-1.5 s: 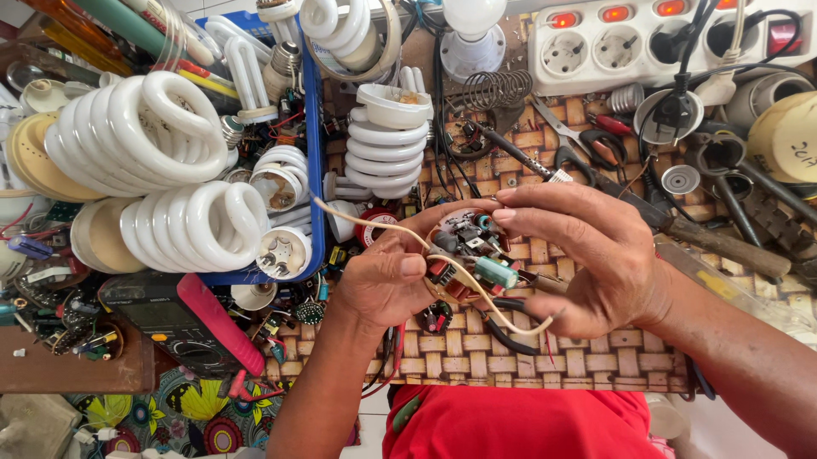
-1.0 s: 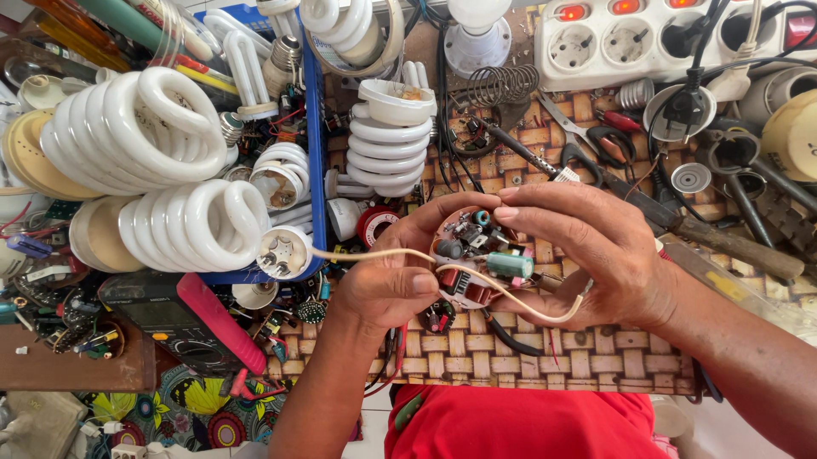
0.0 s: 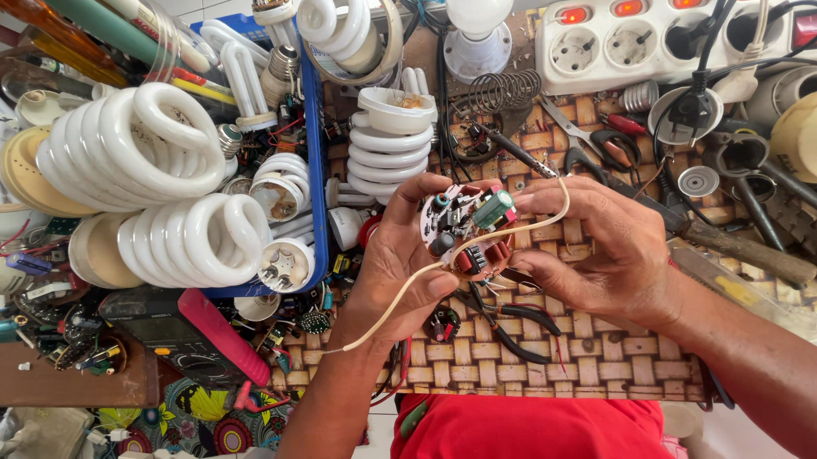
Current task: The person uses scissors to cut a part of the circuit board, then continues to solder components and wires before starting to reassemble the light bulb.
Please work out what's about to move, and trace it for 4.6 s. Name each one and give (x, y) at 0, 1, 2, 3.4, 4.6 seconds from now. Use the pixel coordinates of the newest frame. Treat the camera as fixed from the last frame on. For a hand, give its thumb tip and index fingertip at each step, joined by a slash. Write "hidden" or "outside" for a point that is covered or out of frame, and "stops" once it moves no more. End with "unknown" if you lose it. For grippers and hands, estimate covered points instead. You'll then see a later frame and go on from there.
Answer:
round green circuit board with wires: (467, 231) (470, 228) (486, 236) (494, 250) (491, 242)
left hand: (452, 284)/(448, 188) (418, 237)/(443, 190) (448, 271)/(450, 209) (449, 259)/(493, 231) (445, 231)/(504, 225)
right hand: (518, 264)/(528, 207) (519, 260)/(519, 202) (537, 238)/(512, 204) (541, 224)/(538, 235) (538, 218)/(536, 240)

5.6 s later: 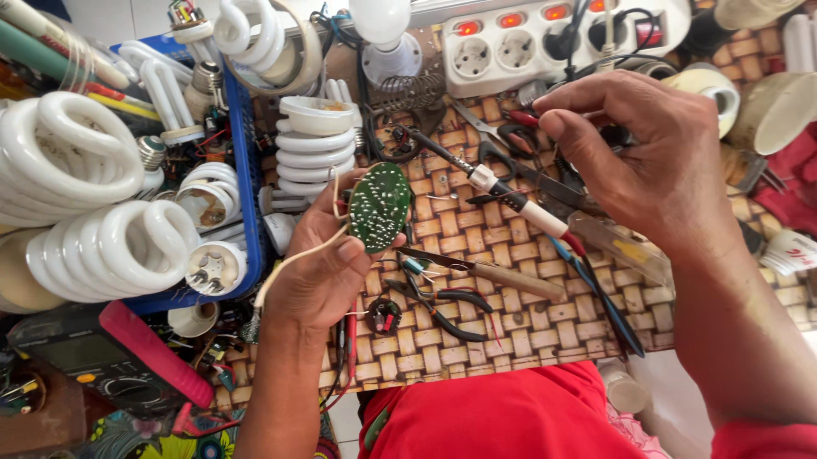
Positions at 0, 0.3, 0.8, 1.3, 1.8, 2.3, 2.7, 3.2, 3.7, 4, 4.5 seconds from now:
round green circuit board with wires: (379, 208) (401, 213) (407, 225) (407, 220) (407, 219) (406, 221) (400, 218) (380, 212) (387, 213) (388, 216) (390, 220)
black-handled scissors: (495, 135) (495, 135) (495, 135) (494, 139) (501, 136) (531, 107) (611, 51) (450, 222) (439, 230) stops
left hand: (356, 247)/(367, 175) (384, 249)/(391, 181) (395, 263)/(403, 173) (390, 245)/(406, 185) (390, 247)/(401, 184) (382, 245)/(416, 182) (366, 227)/(421, 187) (370, 250)/(386, 160) (376, 258)/(397, 158) (377, 263)/(401, 163) (378, 264)/(408, 169)
right hand: (547, 111)/(543, 111) (530, 160)/(532, 150) (545, 122)/(544, 120) (507, 161)/(529, 134) (512, 156)/(541, 145) (543, 137)/(541, 123) (608, 77)/(584, 67) (467, 255)/(484, 226) (460, 262)/(481, 236) stops

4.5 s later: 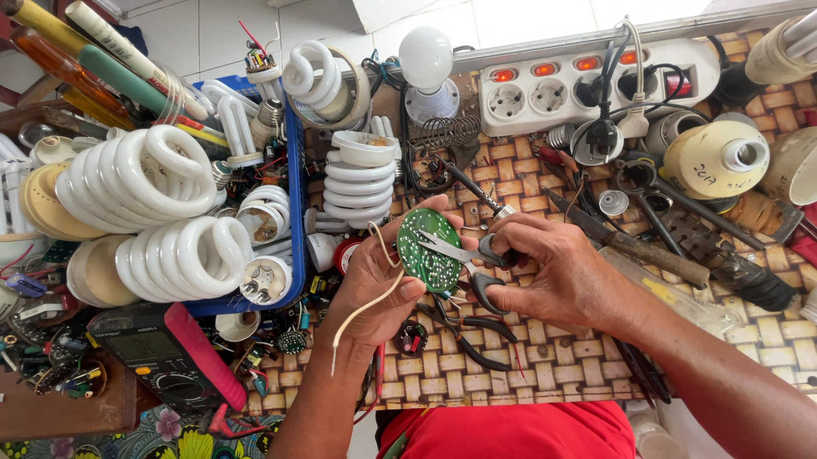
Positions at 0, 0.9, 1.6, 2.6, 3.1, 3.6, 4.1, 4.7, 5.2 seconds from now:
left hand: (418, 288)/(446, 203) (426, 286)/(453, 208) (404, 260)/(437, 202) (428, 275)/(434, 199) (432, 277)/(432, 199) (441, 280)/(417, 192) (451, 280)/(414, 195) (457, 283)/(423, 199) (458, 282)/(427, 196)
right hand: (488, 287)/(508, 263) (496, 279)/(523, 263) (498, 283)/(525, 267) (492, 289)/(514, 275) (501, 285)/(519, 274) (511, 286)/(523, 264) (502, 287)/(517, 269) (502, 286)/(521, 270) (508, 288)/(527, 274)

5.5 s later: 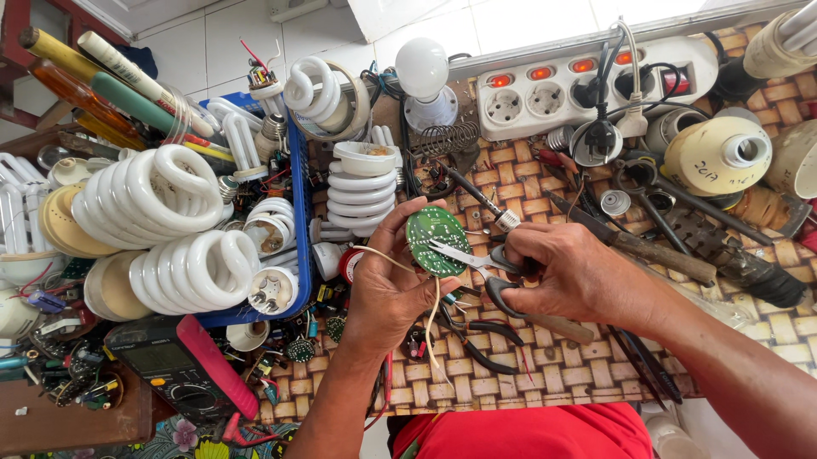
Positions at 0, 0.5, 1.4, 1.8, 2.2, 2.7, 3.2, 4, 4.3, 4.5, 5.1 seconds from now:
round green circuit board with wires: (437, 241) (426, 237) (416, 255) (420, 270) (437, 281) (455, 289) (456, 289) (475, 279) (483, 268) stops
black-handled scissors: (481, 264) (487, 257) (627, 139) (633, 150) stops
left hand: (456, 286)/(422, 204) (451, 276)/(410, 201) (381, 270)/(432, 228) (375, 250)/(451, 254) (399, 249)/(462, 259) (424, 260)/(473, 262) (425, 258)/(470, 261) (431, 261)/(472, 254) (449, 281)/(468, 259) (457, 285)/(468, 254) (457, 285)/(462, 256)
right hand: (512, 288)/(531, 271) (503, 278)/(535, 266) (627, 169)/(633, 165) (547, 194)/(546, 189) (485, 295)/(474, 257) (480, 326)/(482, 241) (473, 341)/(469, 247) (474, 321)/(485, 234) (486, 316)/(494, 221) stops

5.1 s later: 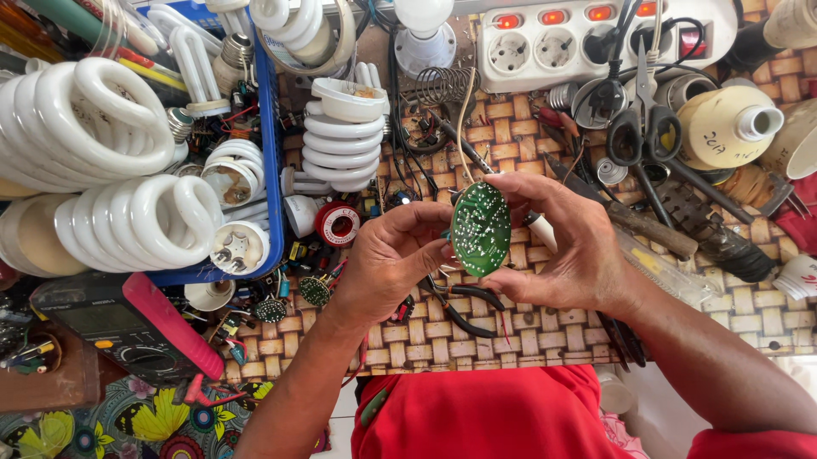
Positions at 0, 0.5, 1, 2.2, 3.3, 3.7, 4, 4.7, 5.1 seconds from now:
round green circuit board with wires: (480, 228) (478, 234) (479, 240) (483, 245) (418, 208) (397, 201) (397, 204) (401, 191) (399, 188)
left hand: (452, 250)/(459, 219) (454, 250)/(456, 219) (456, 257)/(451, 219) (457, 280)/(471, 224) (409, 261)/(395, 192) (401, 259)/(368, 187) (407, 258)/(370, 193) (426, 221)/(392, 193) (411, 212)/(387, 190)
right hand: (485, 283)/(493, 180) (482, 291)/(496, 184) (485, 299)/(491, 186) (477, 298)/(497, 194) (528, 187)/(528, 173) (521, 204)/(550, 207) (604, 128)/(626, 150) (525, 185)/(543, 190) (504, 212)/(531, 189)

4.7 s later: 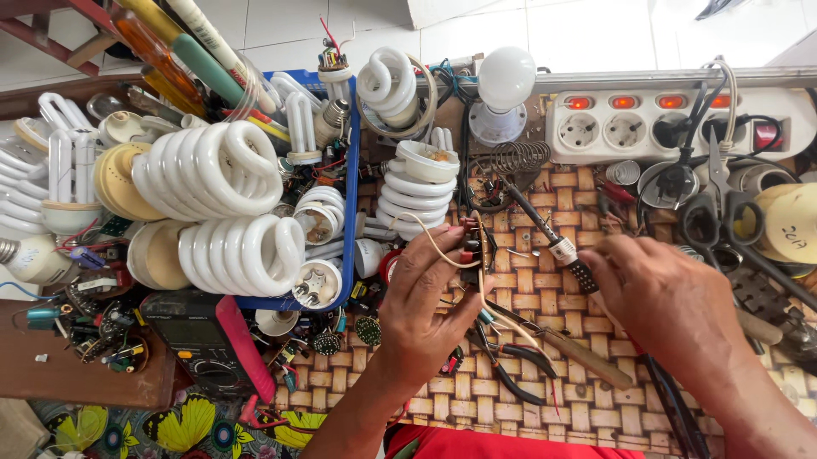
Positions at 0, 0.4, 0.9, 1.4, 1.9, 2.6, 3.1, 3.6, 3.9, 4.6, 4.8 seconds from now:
round green circuit board with wires: (475, 252) (473, 250) (432, 240) (433, 244) (439, 255) stops
soldering iron: (576, 266) (573, 266) (592, 265) (572, 284) (565, 281) (565, 277) (571, 274) stops
left hand: (494, 282)/(469, 255) (481, 272)/(464, 251) (436, 279)/(416, 238) (435, 279)/(414, 240) (439, 288)/(418, 248) (441, 287)/(412, 227) (443, 291)/(413, 236) (442, 289)/(418, 240) (441, 286)/(415, 234) stops
right hand: (587, 255)/(604, 261) (562, 277)/(592, 259) (594, 291)/(599, 258) (572, 306)/(590, 279) (573, 305)/(591, 280) (570, 305)/(583, 281) (564, 305)/(590, 290) stops

